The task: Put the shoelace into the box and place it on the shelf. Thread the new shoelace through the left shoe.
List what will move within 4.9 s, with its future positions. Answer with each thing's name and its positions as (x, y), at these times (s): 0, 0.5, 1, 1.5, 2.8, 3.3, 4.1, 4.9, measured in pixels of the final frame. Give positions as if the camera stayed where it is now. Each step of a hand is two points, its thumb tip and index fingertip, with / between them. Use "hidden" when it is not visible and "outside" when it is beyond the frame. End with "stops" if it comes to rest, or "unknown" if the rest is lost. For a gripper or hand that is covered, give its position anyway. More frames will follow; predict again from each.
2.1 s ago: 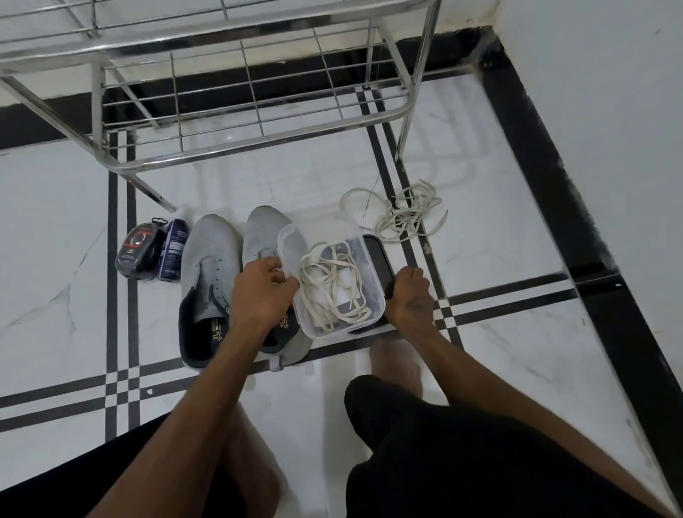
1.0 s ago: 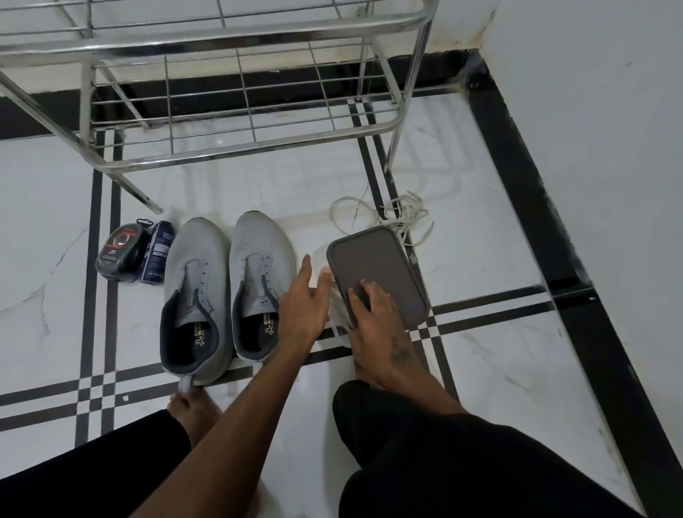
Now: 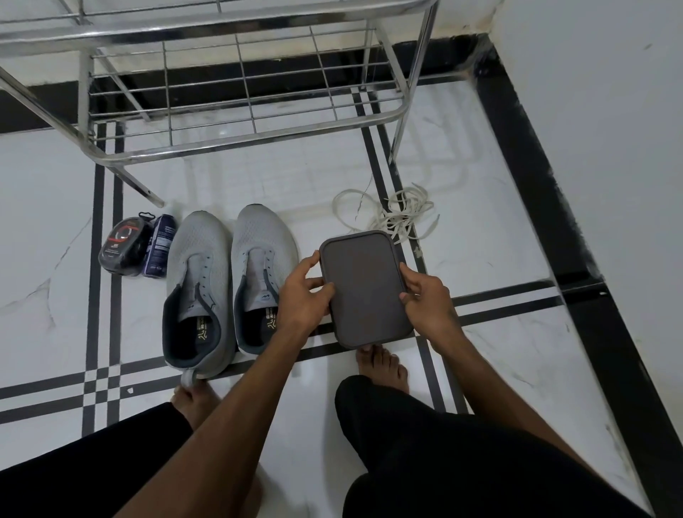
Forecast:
clear plastic box: hidden hidden hidden hidden (379, 157) (357, 126) (343, 74) (343, 74)
dark brown lid: (366, 288) (368, 287) (367, 293) (380, 270) (374, 56) (347, 32) (328, 18) (328, 18)
gray sneaker: (263, 278) (263, 278) (263, 278) (263, 278) (263, 278) (263, 278) (263, 278) (309, 279)
left hand: (331, 285)/(317, 253) (329, 273)/(321, 252) (332, 276)/(321, 274) (345, 293)/(336, 282) (331, 106)/(315, 96) (313, 92)/(304, 73) (268, 178)/(272, 159) (294, 306)/(303, 286)
right hand: (406, 294)/(401, 261) (400, 276)/(401, 266) (392, 283)/(398, 259) (410, 307)/(417, 301) (442, 92)/(436, 102) (412, 75)/(407, 75) (343, 202)/(341, 192) (337, 312)/(336, 268)

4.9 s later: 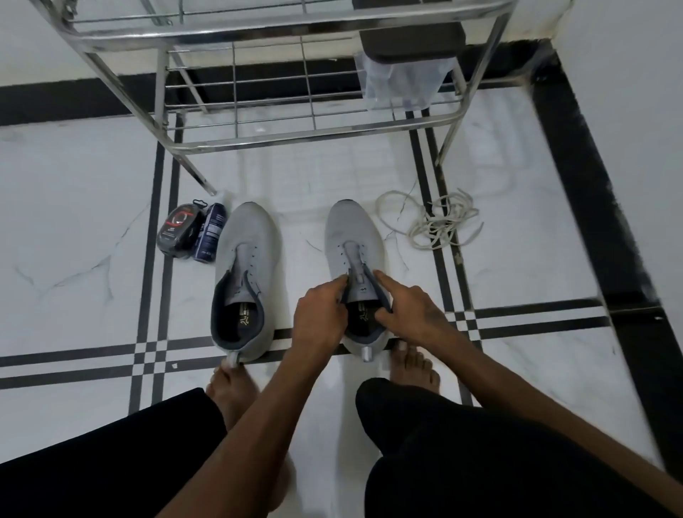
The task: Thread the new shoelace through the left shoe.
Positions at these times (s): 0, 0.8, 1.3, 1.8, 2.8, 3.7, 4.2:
gray sneaker: (245, 280) (262, 274) (287, 283) (283, 316) stops
gray sneaker: (357, 276) (382, 259) (378, 280) stops
white shoelace: (435, 220) (435, 220) (435, 220) (422, 217) (485, 153) (329, 244) (311, 280)
left hand: (337, 301)/(347, 282) (285, 307)/(280, 279) (317, 315)/(305, 289) (392, 224)/(396, 215) (438, 108)/(458, 117) (265, 207)/(299, 147) (215, 249)/(234, 232)
right hand: (376, 311)/(378, 268) (382, 278)/(391, 238) (391, 257)/(402, 240) (442, 209)/(443, 201) (498, 177)/(486, 194) (370, 261)/(371, 278) (357, 252)/(355, 243)

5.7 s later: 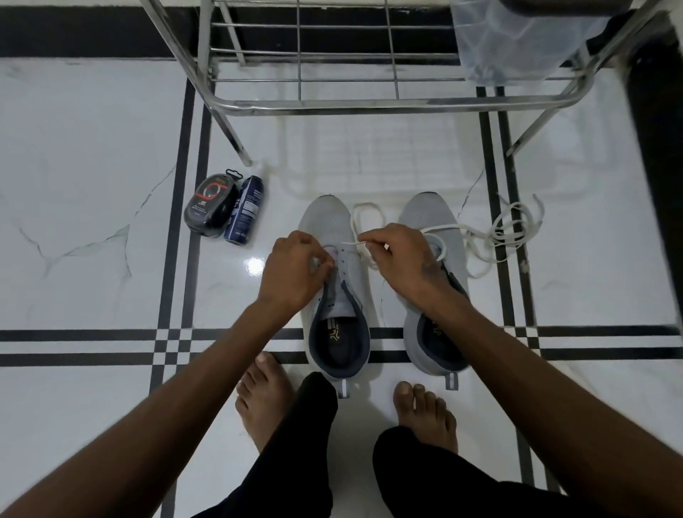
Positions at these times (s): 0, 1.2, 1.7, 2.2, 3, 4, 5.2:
gray sneaker: (335, 286) (337, 296) (339, 300) (343, 302) (342, 301) (343, 307) (341, 307)
white shoelace: (366, 230) (373, 226) (377, 232) (380, 238) (380, 239) (381, 229) (324, 268)
left hand: (329, 262)/(327, 260) (347, 279)/(342, 263) (353, 283)/(345, 265) (345, 277)/(345, 273) (342, 268)/(342, 266) (339, 269)/(333, 262) (225, 263)/(232, 270)
right hand: (371, 242)/(360, 238) (363, 260)/(356, 256) (367, 263)/(367, 254) (372, 272)/(365, 265) (348, 279)/(347, 264) (339, 284)/(336, 256) (338, 293)/(344, 255)

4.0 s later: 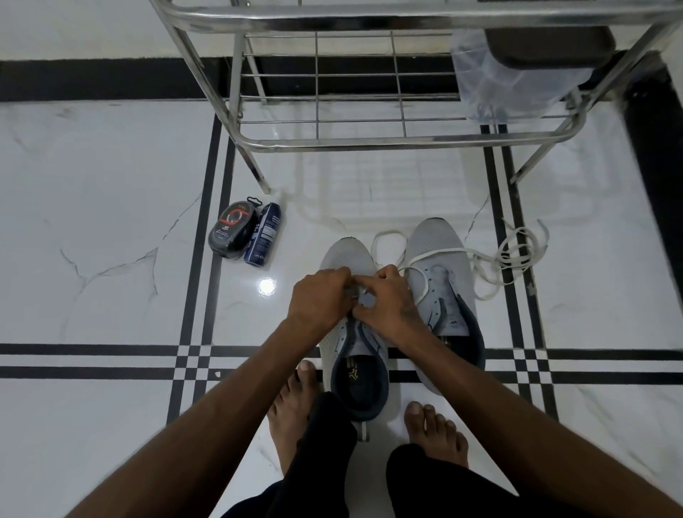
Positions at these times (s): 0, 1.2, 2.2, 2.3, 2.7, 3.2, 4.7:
white shoelace: (391, 252) (337, 289) (332, 294) (338, 295) (337, 299) (331, 291) (374, 266)
left hand: (350, 290)/(345, 283) (245, 283)/(252, 289) (246, 307)/(242, 297) (320, 300)/(319, 289) (306, 276)/(301, 277) (276, 286)/(281, 283) (321, 269)/(331, 265)
right hand: (351, 304)/(348, 277) (350, 313)/(355, 276) (349, 310)/(359, 278) (351, 309)/(357, 276) (351, 313)/(360, 278) (351, 314)/(358, 278) (405, 263)/(392, 255)

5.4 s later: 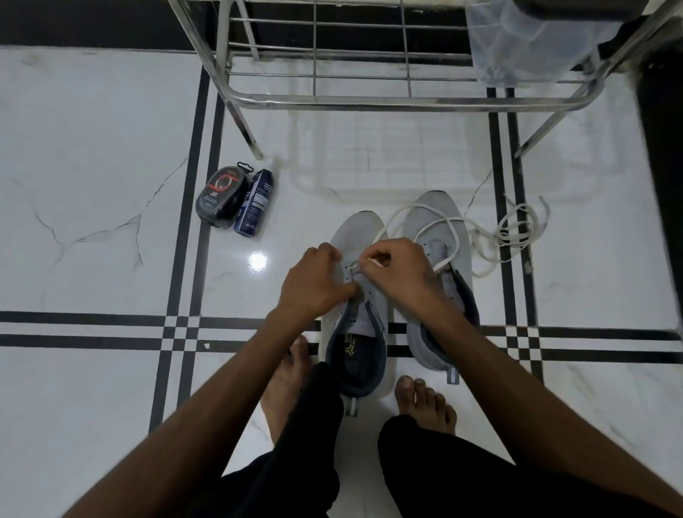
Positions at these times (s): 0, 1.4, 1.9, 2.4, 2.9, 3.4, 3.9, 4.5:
white shoelace: (393, 230) (385, 228) (384, 229) (381, 231) (350, 258) (361, 258) (370, 250) (363, 254)
left hand: (361, 289)/(339, 258) (340, 287)/(338, 246) (342, 283)/(341, 250) (343, 264)/(344, 252) (229, 252)/(230, 244) (323, 284)/(340, 273) (310, 259)/(318, 258) (327, 263)/(328, 259)
right hand: (362, 261)/(356, 261) (358, 269)/(354, 278) (360, 272)/(354, 263) (360, 284)/(379, 249) (380, 293)/(382, 248) (371, 286)/(378, 280) (361, 283)/(368, 273) (361, 280)/(380, 264)

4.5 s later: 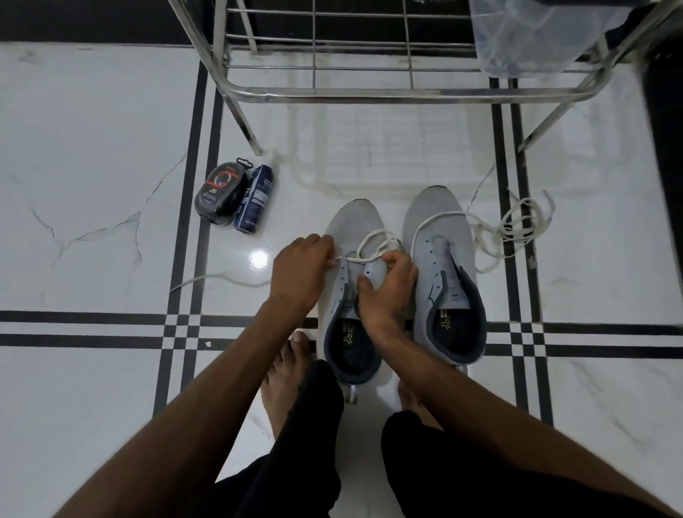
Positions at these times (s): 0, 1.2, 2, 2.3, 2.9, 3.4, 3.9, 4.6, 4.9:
white shoelace: (365, 250) (337, 256) (334, 253) (331, 255) (302, 246) (323, 253) (346, 253) (355, 266) (357, 260)
left hand: (329, 259)/(330, 255) (280, 248)/(285, 249) (292, 246)/(288, 245) (277, 252)/(276, 252) (279, 194)/(280, 169) (251, 246)/(249, 219) (323, 261)/(330, 256) (351, 267)/(351, 263) (345, 266)/(350, 265)
right hand: (363, 276)/(382, 259) (361, 276)/(370, 242) (364, 268)/(392, 233) (395, 256)/(380, 228) (313, 270)/(305, 284) (382, 242)/(373, 248) (368, 255)/(369, 257) (349, 284)/(357, 264) (356, 277)/(368, 261)

